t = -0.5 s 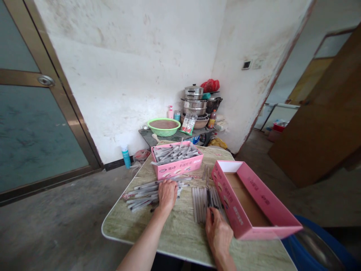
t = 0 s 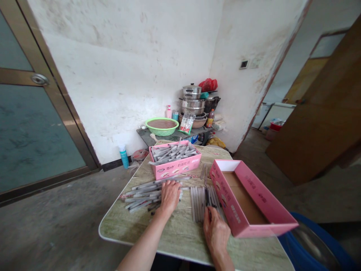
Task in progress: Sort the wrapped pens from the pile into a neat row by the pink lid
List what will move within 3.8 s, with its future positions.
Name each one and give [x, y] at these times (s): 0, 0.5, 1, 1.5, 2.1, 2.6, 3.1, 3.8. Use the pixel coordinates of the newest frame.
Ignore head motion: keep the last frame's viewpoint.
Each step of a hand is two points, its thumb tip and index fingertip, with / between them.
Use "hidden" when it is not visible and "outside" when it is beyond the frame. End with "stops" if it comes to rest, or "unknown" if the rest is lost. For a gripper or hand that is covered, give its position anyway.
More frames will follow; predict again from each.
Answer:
translucent pen: hidden [184, 188] [195, 200] [191, 196] stops
left hand: [180, 191]/[181, 189] [186, 192]/[189, 191] [192, 197]/[196, 191] [194, 199]/[196, 200] stops
right hand: [208, 211]/[208, 209] [209, 211]/[207, 209] [209, 213]/[205, 211] [203, 215]/[200, 213] [201, 215]/[199, 212] [200, 215]/[198, 212] [200, 214]/[198, 213] [200, 214]/[198, 215]

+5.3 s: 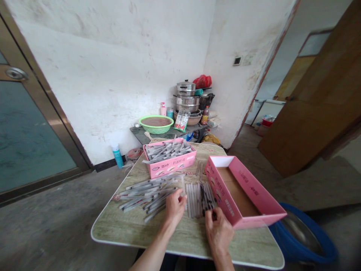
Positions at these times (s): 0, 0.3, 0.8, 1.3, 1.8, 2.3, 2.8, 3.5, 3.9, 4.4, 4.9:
translucent pen: [183, 189] [188, 195] [191, 195] [194, 195] [195, 195] hidden hidden hidden hidden hidden hidden
translucent pen: hidden hidden hidden hidden hidden hidden hidden [169, 190] [190, 197] [188, 190] [185, 189]
left hand: [186, 194]/[185, 191] [190, 202]/[187, 194] [196, 204]/[193, 194] [199, 204]/[196, 193] [200, 205]/[198, 193] [206, 205]/[203, 192] [205, 205]/[203, 192] [167, 190]/[169, 190] [192, 200]/[196, 199] [191, 192]/[194, 193] [188, 191]/[191, 192]
right hand: [212, 210]/[212, 215] [210, 209]/[210, 213] [210, 210]/[212, 213] [214, 208]/[215, 208] [220, 213]/[225, 205] [242, 210]/[246, 211] [236, 210]/[243, 204] [196, 208]/[197, 201] [200, 206]/[198, 201] [201, 207]/[197, 203] [196, 208]/[193, 206]

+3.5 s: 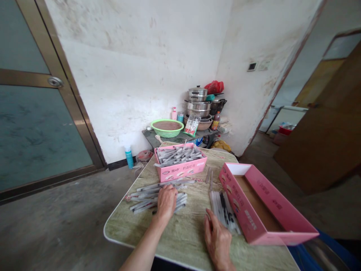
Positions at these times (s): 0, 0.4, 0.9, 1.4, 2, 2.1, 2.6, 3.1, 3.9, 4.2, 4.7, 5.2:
translucent pen: [178, 196] [201, 207] [199, 199] [195, 197] [196, 197] [196, 197] [195, 196] [196, 196] [195, 197] [192, 196] [194, 197] [184, 191]
left hand: [177, 196]/[179, 196] [202, 209]/[207, 209] [202, 201]/[205, 202] [199, 200]/[201, 201] [199, 200]/[201, 201] [199, 199]/[201, 201] [199, 199]/[201, 201] [199, 199]/[201, 202] [199, 199]/[201, 201] [195, 197]/[197, 198] [198, 198]/[198, 200] [190, 195]/[192, 194]
right hand: [207, 219]/[207, 211] [211, 217]/[209, 211] [212, 218]/[208, 213] [207, 219]/[204, 216] [206, 218]/[204, 215] [206, 218]/[204, 214] [206, 218]/[203, 215] [205, 218]/[204, 214] [205, 218]/[204, 215] [206, 220]/[203, 219] [207, 221]/[203, 215] [232, 244]/[229, 244]

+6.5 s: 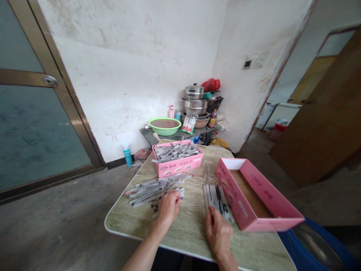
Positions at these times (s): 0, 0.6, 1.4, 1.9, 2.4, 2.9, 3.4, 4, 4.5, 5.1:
translucent pen: [177, 196] [190, 208] [198, 193] [193, 193] stops
left hand: [179, 202]/[182, 202] [186, 209]/[190, 210] [187, 189]/[185, 182] [199, 195]/[200, 197] [200, 195]/[200, 199] [199, 194]/[200, 199] [188, 189]/[200, 194] [200, 197]/[202, 197] [200, 195]/[200, 200] [200, 196]/[200, 201]
right hand: [210, 213]/[209, 208] [203, 214]/[200, 208] [212, 212]/[209, 205] [208, 211]/[205, 206] [206, 212]/[205, 211] [205, 213]/[203, 211] [206, 212]/[203, 216] [205, 212]/[204, 213] stops

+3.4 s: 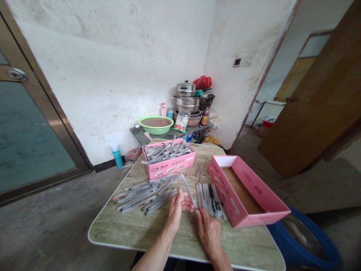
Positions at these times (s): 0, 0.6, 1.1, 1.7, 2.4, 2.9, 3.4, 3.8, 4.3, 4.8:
translucent pen: [189, 191] [188, 194] [187, 193] [187, 193] [177, 189] [186, 194] [171, 187] [194, 195] stops
thin black pen refill: hidden hidden hidden hidden hidden hidden [206, 213] [202, 199] [198, 196] [197, 195]
left hand: [180, 190]/[193, 194] [192, 197]/[194, 197] [192, 196]/[192, 200] [193, 196]/[192, 201] [182, 190]/[183, 193] [191, 196]/[191, 199] [178, 190]/[180, 192] [196, 203]/[195, 200] [193, 203]/[197, 196] [166, 203]/[168, 203]
right hand: [198, 213]/[196, 216] [198, 212]/[196, 213] [197, 212]/[197, 209] [197, 213]/[196, 211] [198, 216]/[196, 218] [198, 214]/[196, 214] [214, 229]/[213, 232] [209, 210]/[209, 215] [201, 203]/[204, 206] [199, 208]/[199, 205]

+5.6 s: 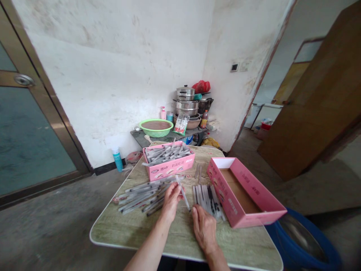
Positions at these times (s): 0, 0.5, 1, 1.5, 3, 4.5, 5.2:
translucent pen: [183, 193] [184, 191] [183, 192] [183, 191] [182, 192] [173, 186] [192, 199]
thin black pen refill: hidden hidden hidden hidden hidden [204, 210] [199, 201]
left hand: [181, 186]/[182, 185] [186, 193]/[188, 192] [186, 192]/[186, 195] [186, 192]/[185, 195] [186, 191]/[186, 195] [177, 187]/[178, 185] [193, 203]/[194, 194]
right hand: [195, 210]/[192, 210] [194, 209]/[192, 214] [192, 211]/[192, 209] [193, 211]/[191, 210] [192, 211]/[192, 209] [212, 223]/[211, 226] [202, 208]/[203, 211]

